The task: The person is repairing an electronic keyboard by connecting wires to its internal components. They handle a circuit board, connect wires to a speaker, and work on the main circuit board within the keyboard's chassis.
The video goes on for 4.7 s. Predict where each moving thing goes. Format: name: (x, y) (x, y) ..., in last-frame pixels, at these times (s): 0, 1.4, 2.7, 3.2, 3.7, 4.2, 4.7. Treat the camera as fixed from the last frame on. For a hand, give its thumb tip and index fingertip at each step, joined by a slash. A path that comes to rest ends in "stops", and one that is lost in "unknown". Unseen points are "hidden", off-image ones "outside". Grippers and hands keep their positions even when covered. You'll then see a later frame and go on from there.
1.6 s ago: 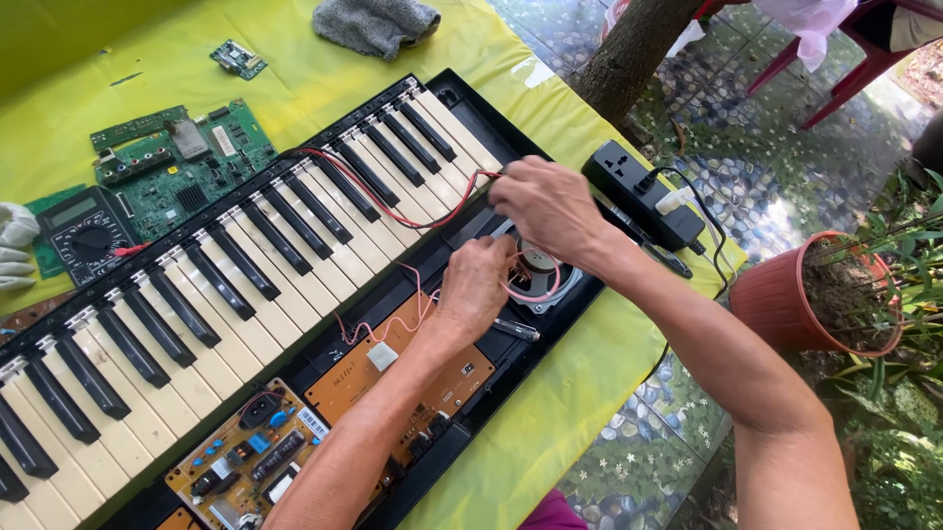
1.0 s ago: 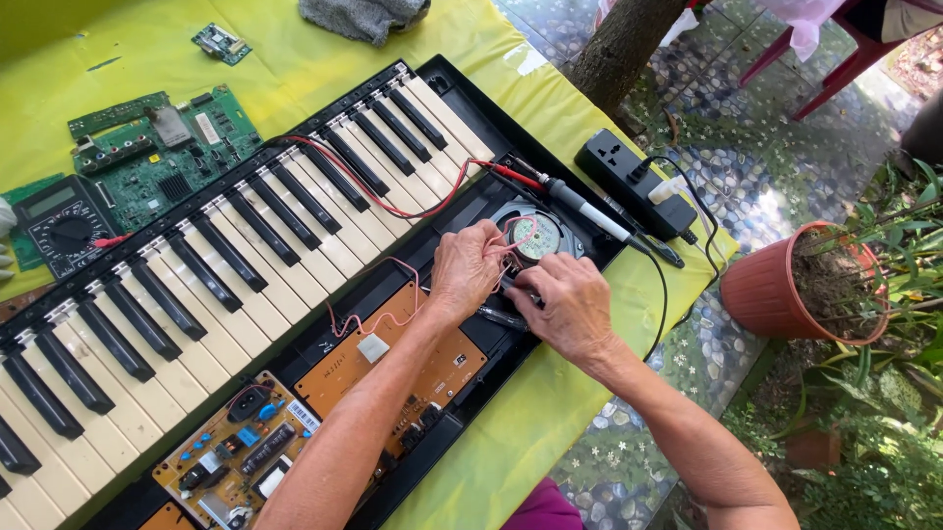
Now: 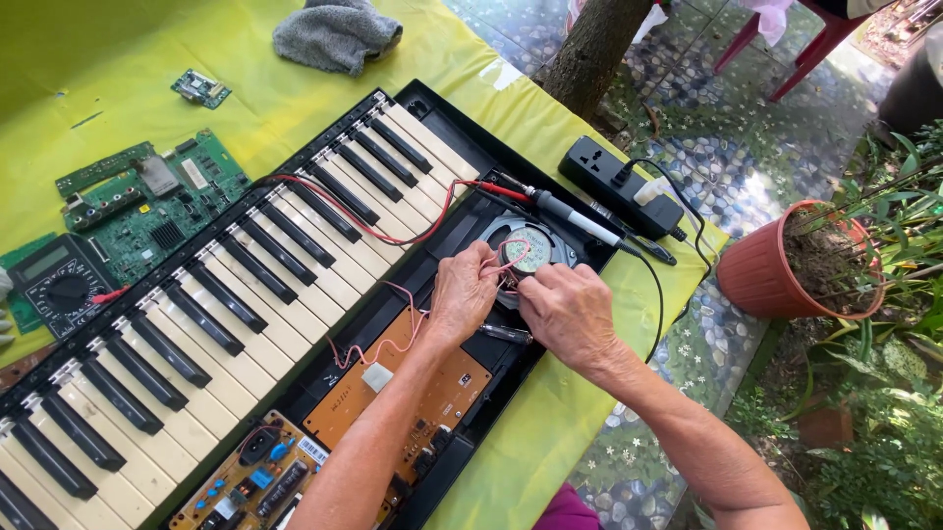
right hand: (518, 292)/(529, 297) (514, 270)/(511, 271) (513, 281)/(509, 278) (507, 278)/(511, 278) (511, 278)/(516, 271) (512, 299)/(517, 287) (525, 272)/(535, 276)

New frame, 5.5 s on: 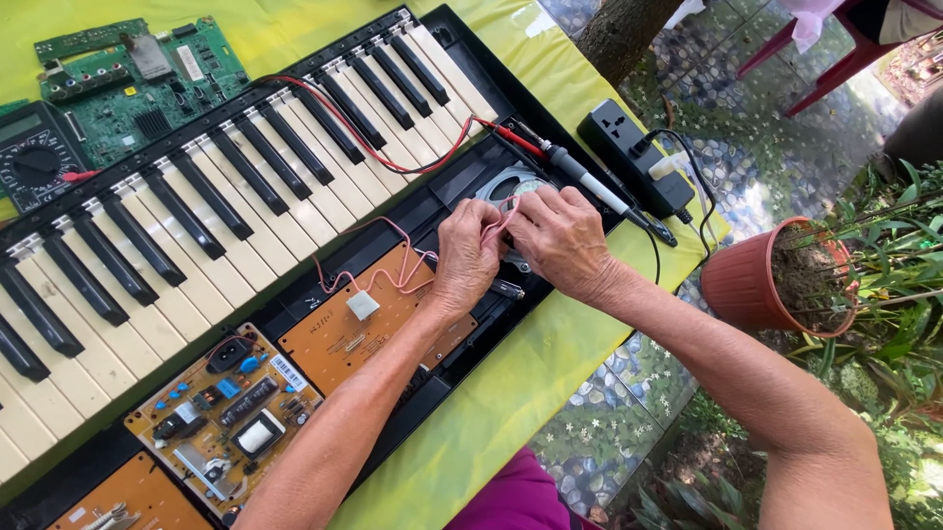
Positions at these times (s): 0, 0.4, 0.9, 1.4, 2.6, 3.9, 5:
left hand: (499, 226)/(499, 226) (497, 226)/(493, 228) (495, 229)/(490, 205) (492, 225)/(492, 211) (497, 224)/(503, 225) stops
right hand: (509, 218)/(518, 225) (506, 219)/(512, 223) (508, 221)/(516, 226) (508, 214)/(513, 220) (507, 228)/(518, 232) (526, 242)/(533, 239) (522, 238)/(532, 241)

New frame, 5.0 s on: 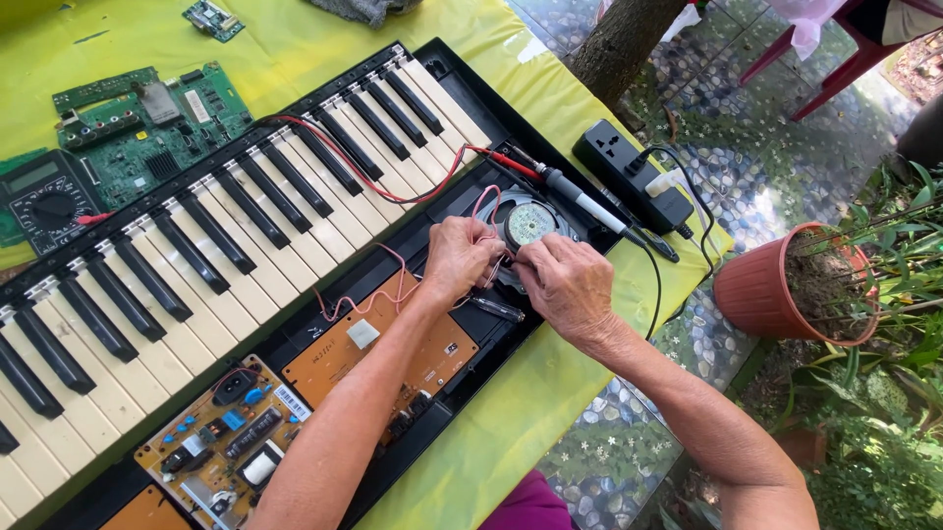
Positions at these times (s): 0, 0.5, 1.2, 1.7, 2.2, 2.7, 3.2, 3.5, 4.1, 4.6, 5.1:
long thin pink wire: (413, 289) (406, 288) (408, 285) (430, 257) (378, 288) (246, 314) (123, 440) (173, 395) (217, 389) (212, 382) (209, 381)
left hand: (499, 247)/(502, 251) (494, 245)/(499, 247) (489, 251)/(493, 245) (464, 258)/(471, 250) (393, 211)/(404, 212) outside outside outside (60, 522)/outside (71, 497)/(66, 480) (75, 475)/(73, 468)
right hand: (516, 260)/(525, 263) (509, 253)/(510, 251) (513, 259)/(514, 249) (524, 271)/(522, 240) (458, 290)/(457, 250) (331, 321)/(309, 305) (368, 301)/(372, 308) (369, 202)/(369, 218) (346, 269)/(335, 280) (341, 281)/(342, 286) (345, 290)/(347, 293)

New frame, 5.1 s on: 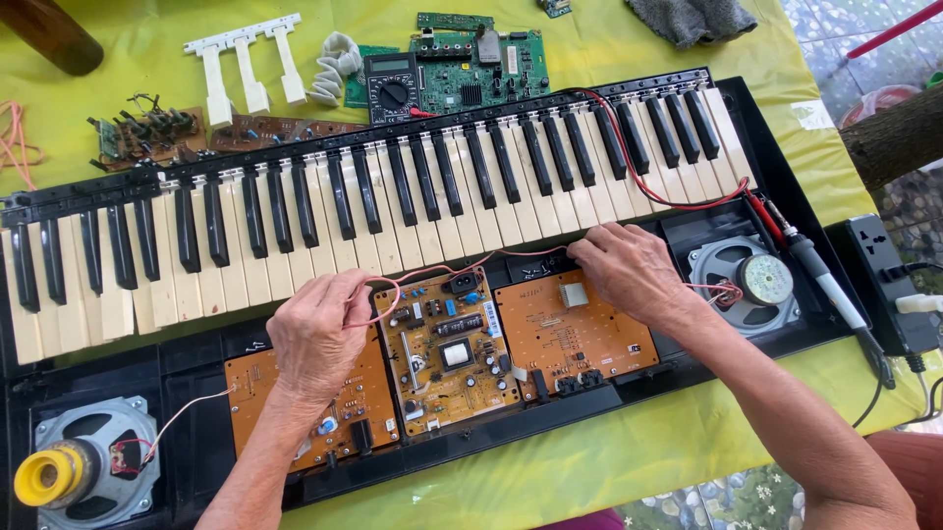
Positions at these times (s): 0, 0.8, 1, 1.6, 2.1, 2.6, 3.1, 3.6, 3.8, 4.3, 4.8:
long thin pink wire: (464, 268) (513, 251) (381, 244) (336, 315) (385, 310) (431, 298) (483, 269) (547, 234) (541, 234) (451, 244) (494, 251)
left hand: (364, 285)/(370, 279) (346, 290)/(349, 292) (238, 286)/(268, 286) (267, 318)/(293, 318) (177, 367)/(217, 341) (256, 372)/(274, 372) (346, 313)/(339, 315) (388, 278)/(385, 279) (374, 257)/(384, 259) (234, 219)/(257, 224) (352, 251)/(345, 272)
right hand: (582, 252)/(582, 255) (383, 282)/(382, 281) (403, 236)/(408, 241) (320, 295)/(310, 271) (211, 326)/(196, 340) (226, 347)/(245, 354) (289, 300)/(320, 310) (360, 235)/(372, 242) (369, 243)/(364, 234) (479, 248)/(479, 251) (553, 223)/(540, 228)

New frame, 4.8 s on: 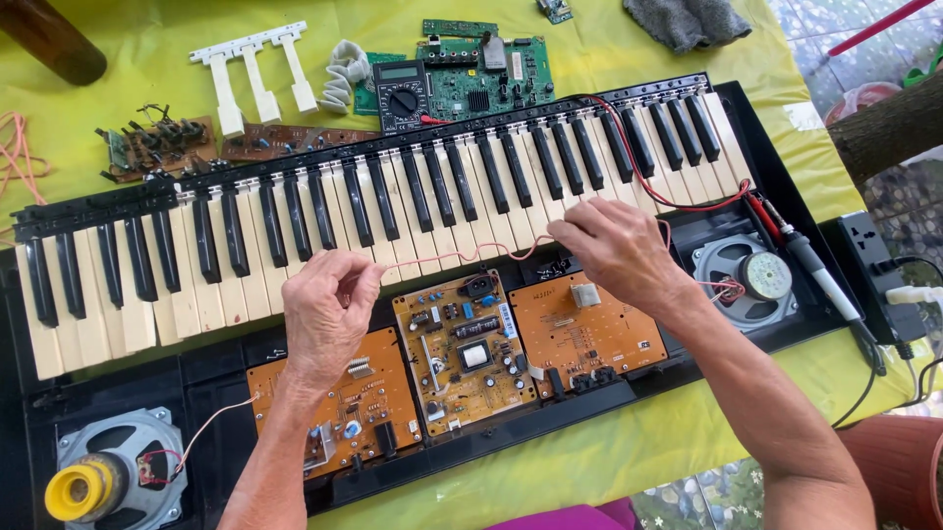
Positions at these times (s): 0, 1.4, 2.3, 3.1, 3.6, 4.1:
long thin pink wire: (516, 256) (544, 261) (590, 247) (536, 257) stops
left hand: (380, 260)/(374, 281) (393, 293)/(384, 300) (396, 301)/(385, 304) (401, 286)/(407, 291) (391, 302)/(390, 300) (392, 304)/(389, 298)
right hand: (569, 227)/(557, 232) (632, 235)/(638, 232) (482, 277)/(481, 276) (406, 287)/(415, 282) (408, 279)/(413, 275) (399, 289)/(404, 289)

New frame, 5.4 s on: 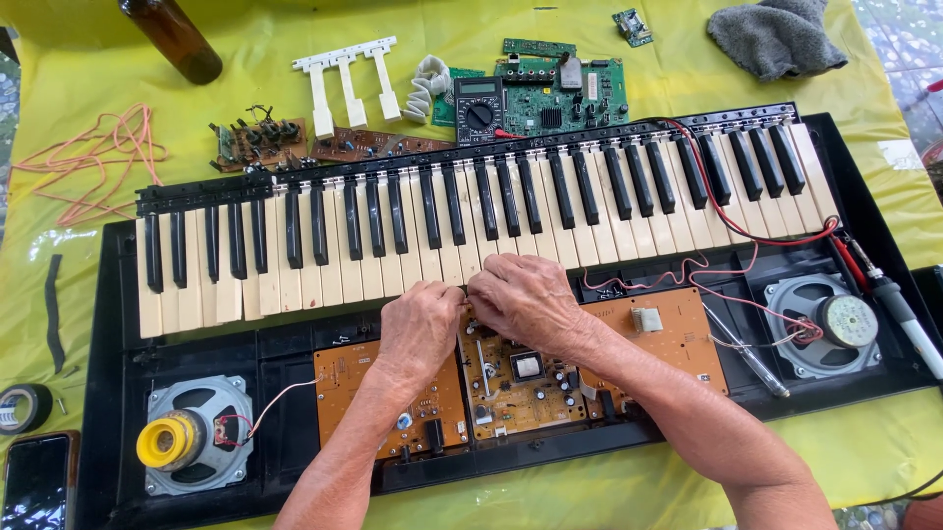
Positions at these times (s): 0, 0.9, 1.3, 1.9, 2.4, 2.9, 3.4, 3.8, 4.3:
left hand: (457, 311)/(456, 306) (463, 286)/(466, 300) (465, 289)/(462, 299) (461, 288)/(466, 299) (451, 316)/(444, 312) (456, 318)/(445, 309) (452, 313)/(446, 313) stops
right hand: (473, 288)/(479, 294) (478, 271)/(484, 273) (472, 278)/(478, 279) (472, 277)/(483, 283) (470, 288)/(486, 295) (471, 288)/(482, 295) (467, 291)/(478, 295) stops

